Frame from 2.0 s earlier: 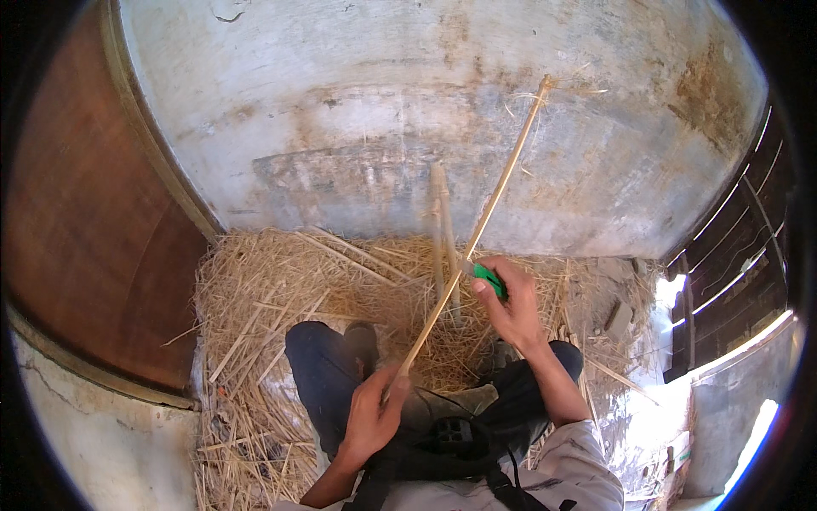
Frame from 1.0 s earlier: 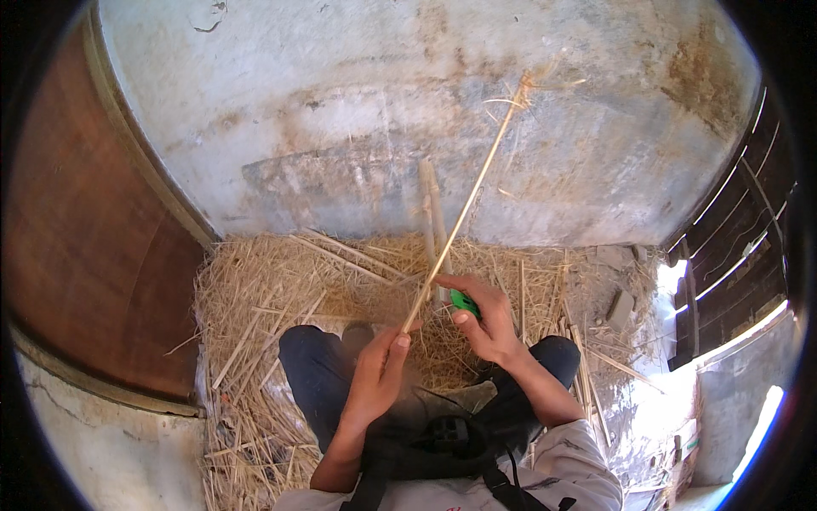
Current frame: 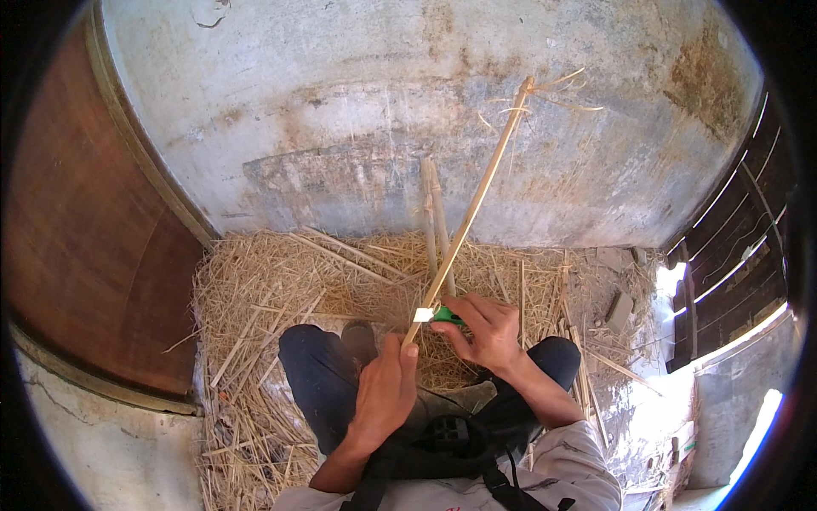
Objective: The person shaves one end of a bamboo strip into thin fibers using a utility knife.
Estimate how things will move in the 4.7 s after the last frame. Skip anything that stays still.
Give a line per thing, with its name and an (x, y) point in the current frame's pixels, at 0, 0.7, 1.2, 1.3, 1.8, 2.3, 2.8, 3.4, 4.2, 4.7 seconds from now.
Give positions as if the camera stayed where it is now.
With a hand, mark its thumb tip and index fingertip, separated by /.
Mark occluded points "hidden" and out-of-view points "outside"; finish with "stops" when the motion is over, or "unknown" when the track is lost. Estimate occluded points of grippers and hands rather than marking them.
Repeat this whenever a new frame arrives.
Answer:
bamboo strip: (453, 250) (448, 275) (436, 303) (436, 319) (435, 323) (422, 282) (438, 272) (441, 269) (437, 300) (430, 314)
green utility knife: (446, 316) (468, 288) (498, 247) (517, 223) (530, 219) (483, 298) (431, 326) (434, 324) (468, 281) (477, 263)
left hand: (412, 347)/(405, 353) (406, 365)/(397, 372) (396, 388)/(387, 390) (396, 395)/(387, 395) (391, 395)/(387, 399) (385, 357)/(398, 382) (398, 347)/(411, 368) (399, 350)/(406, 366) (399, 371)/(401, 383) (394, 380)/(394, 390)
right hand: (432, 327)/(443, 301) (457, 296)/(466, 277) (487, 246)/(492, 235) (503, 226)/(508, 218) (514, 214)/(514, 207) (478, 304)/(485, 284) (426, 337)/(434, 318) (429, 333)/(439, 315) (465, 289)/(471, 272) (474, 268)/(478, 254)

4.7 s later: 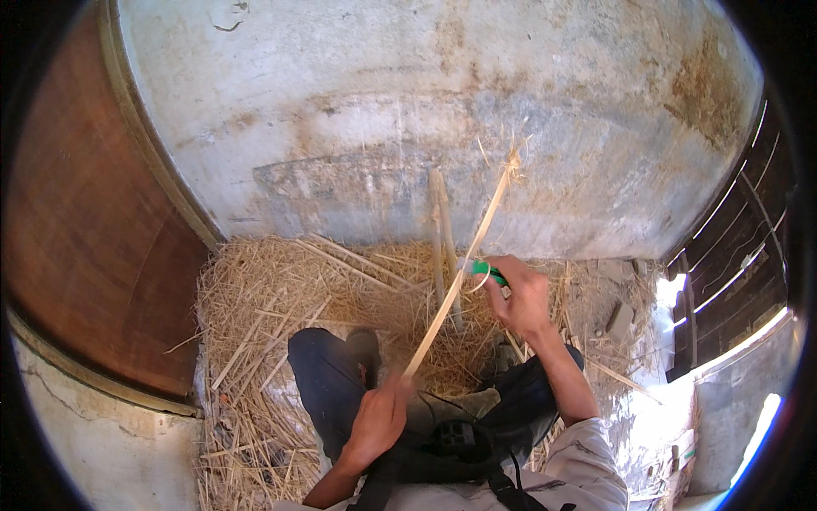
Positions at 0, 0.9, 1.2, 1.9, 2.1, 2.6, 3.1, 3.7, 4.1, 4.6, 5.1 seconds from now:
bamboo strip: (439, 318) (421, 307) (437, 307) (443, 296) (443, 289) (442, 290) (439, 299) (436, 329) (431, 347) (406, 335) (419, 349)
green utility knife: (485, 270) (518, 262) (500, 276) (491, 289) (463, 320) (457, 320) (463, 312) (496, 280) (516, 257) (514, 276) (518, 276)
left hand: (404, 382)/(403, 392) (382, 371)/(396, 386) (394, 374)/(406, 386) (425, 346)/(423, 340) (423, 344)/(417, 338) (420, 347)/(416, 348) (418, 358)/(406, 368) (413, 384)/(405, 384) (406, 397)/(399, 399) (393, 374)/(385, 380) (401, 381)/(393, 386)
right hand: (483, 275)/(487, 261) (504, 280)/(516, 256) (473, 278)/(468, 275) (474, 296)/(479, 288) (454, 329)/(463, 309) (447, 330)/(459, 311) (452, 322)/(465, 304) (490, 285)/(498, 273) (514, 257)/(510, 261) (505, 281)/(518, 273) (494, 268)/(500, 254)

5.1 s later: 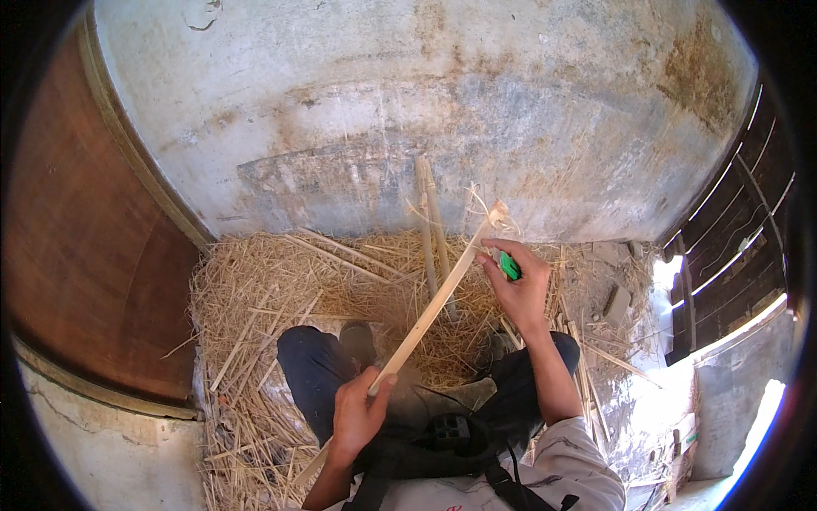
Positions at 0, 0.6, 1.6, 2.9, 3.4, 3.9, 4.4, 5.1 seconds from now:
bamboo strip: (408, 344) (391, 333) (412, 337) (386, 350) (378, 347) (395, 352) (406, 351) (383, 351)
green utility knife: (508, 266) (505, 262) (515, 269) (559, 240) (562, 251) (515, 256) (534, 254) (572, 250)
left hand: (391, 377)/(384, 383) (379, 370)/(374, 379) (395, 358)/(408, 352) (365, 366)/(375, 382) (365, 362)/(374, 372) (380, 369)/(382, 375) (387, 369)/(393, 380) (373, 368)/(377, 376)
right hand: (483, 258)/(488, 243) (491, 259)/(496, 246) (519, 242)/(494, 246) (535, 239)/(538, 223) (538, 240)/(543, 219) (488, 255)/(494, 248) (503, 246)/(507, 244) (555, 232)/(556, 214)

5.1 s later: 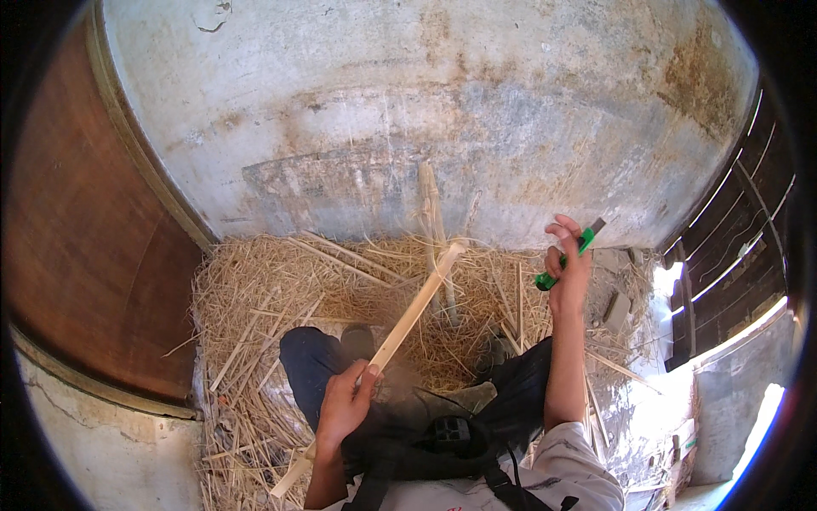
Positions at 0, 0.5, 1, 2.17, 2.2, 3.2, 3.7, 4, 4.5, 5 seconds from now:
bamboo strip: (384, 353) (382, 353) (388, 343) (357, 319) (360, 322) (413, 341) (411, 349) (410, 356) (410, 369) (401, 361)
green utility knife: (571, 254) (575, 249) (508, 289) (563, 266) (563, 266) (463, 307) (466, 307) (476, 296) (499, 278) (497, 296)
left hand: (375, 368)/(378, 377) (370, 367)/(374, 378) (375, 361)/(382, 377) (339, 360)/(349, 370) (342, 360)/(351, 369) (388, 374)/(396, 392) (388, 375)/(393, 400) (388, 381)/(390, 406) (389, 394)/(391, 418) (380, 385)/(382, 400)
right hand: (554, 236)/(555, 219) (561, 230)/(559, 216) (486, 299)/(505, 262) (546, 273)/(557, 261) (545, 273)/(554, 262) (449, 319)/(459, 298) (455, 317)/(466, 297) (468, 302)/(478, 285) (488, 280)/(496, 271) (499, 281)/(480, 297)

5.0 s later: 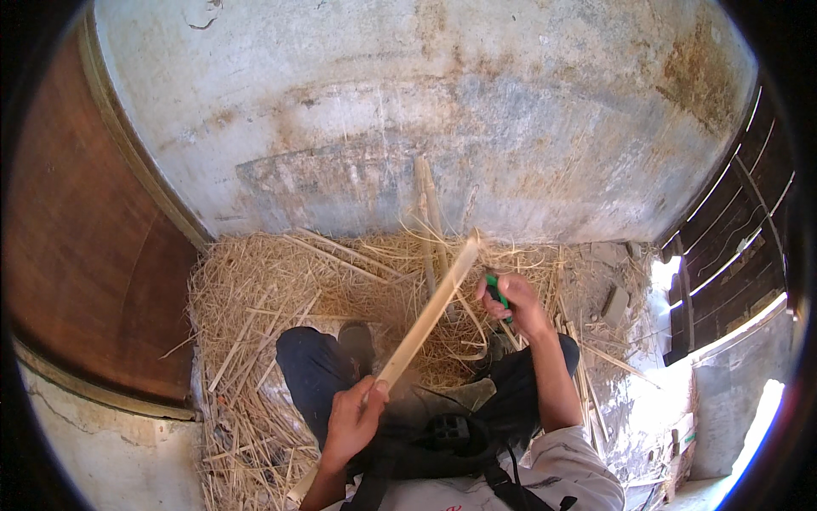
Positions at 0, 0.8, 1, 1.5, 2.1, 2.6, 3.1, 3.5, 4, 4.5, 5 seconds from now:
bamboo strip: (400, 360) (401, 328) (405, 326) (413, 336) (412, 333) (415, 336) (412, 345) (411, 372) (407, 353) (409, 355) (410, 373)
green utility knife: (497, 293) (445, 326) (437, 329) (455, 315) (442, 331) (448, 328) (457, 320) (508, 279) (447, 330) (460, 319) (503, 284)
left hand: (379, 385)/(381, 399) (384, 357)/(390, 369) (385, 358)/(394, 377) (392, 367)/(397, 383) (392, 364)/(392, 381) (393, 367)/(393, 382) (392, 375)/(392, 386) (393, 396)/(394, 404) (390, 376)/(390, 392) (389, 378)/(390, 398) (390, 395)/(392, 409)
right hand: (498, 277)/(479, 294) (437, 335)/(444, 314) (427, 337)/(435, 315) (442, 325)/(453, 306) (432, 344)/(438, 320) (437, 339)/(446, 316) (447, 328)/(456, 309) (493, 284)/(499, 273) (439, 337)/(443, 318) (449, 325)/(457, 309) (487, 289)/(494, 280)

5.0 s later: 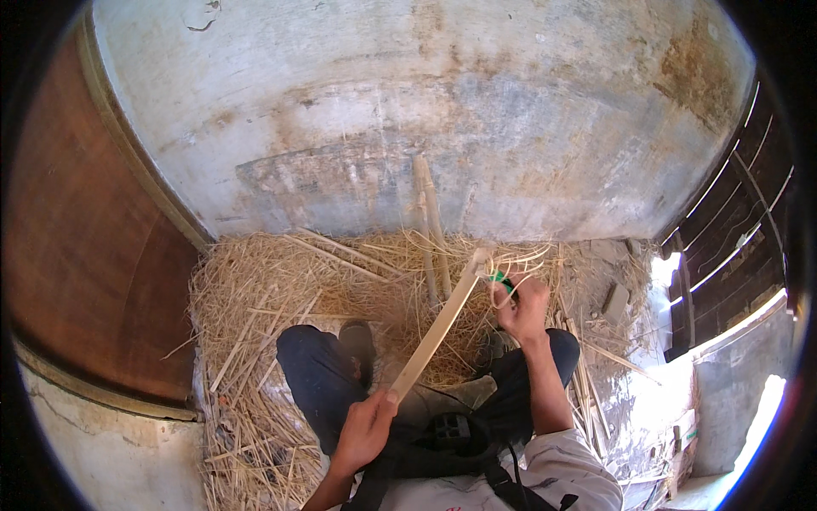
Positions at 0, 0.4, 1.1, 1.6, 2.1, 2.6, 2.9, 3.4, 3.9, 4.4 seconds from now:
bamboo strip: (411, 370) (412, 372) (377, 338) (390, 318) (417, 317) (416, 324) (417, 333) (418, 355) (419, 374) (430, 352)
green utility knife: (503, 281) (505, 279) (507, 293) (480, 312) (436, 330) (442, 325) (456, 312) (483, 287) (510, 276) (540, 266)
left hand: (391, 392)/(393, 407) (391, 398)/(392, 412) (375, 368)/(369, 363) (391, 357)/(381, 347) (408, 364)/(406, 351) (407, 369)/(409, 358) (408, 376)/(409, 366) (408, 392)/(408, 387) (410, 407)/(410, 401) (397, 406)/(387, 396)
right hand: (487, 286)/(494, 277) (492, 282)/(499, 271) (496, 294)/(503, 281) (476, 315)/(474, 301) (430, 342)/(436, 322) (433, 335)/(443, 317) (447, 320)/(455, 302) (472, 296)/(480, 282) (500, 276)/(505, 265) (543, 252)/(529, 255)

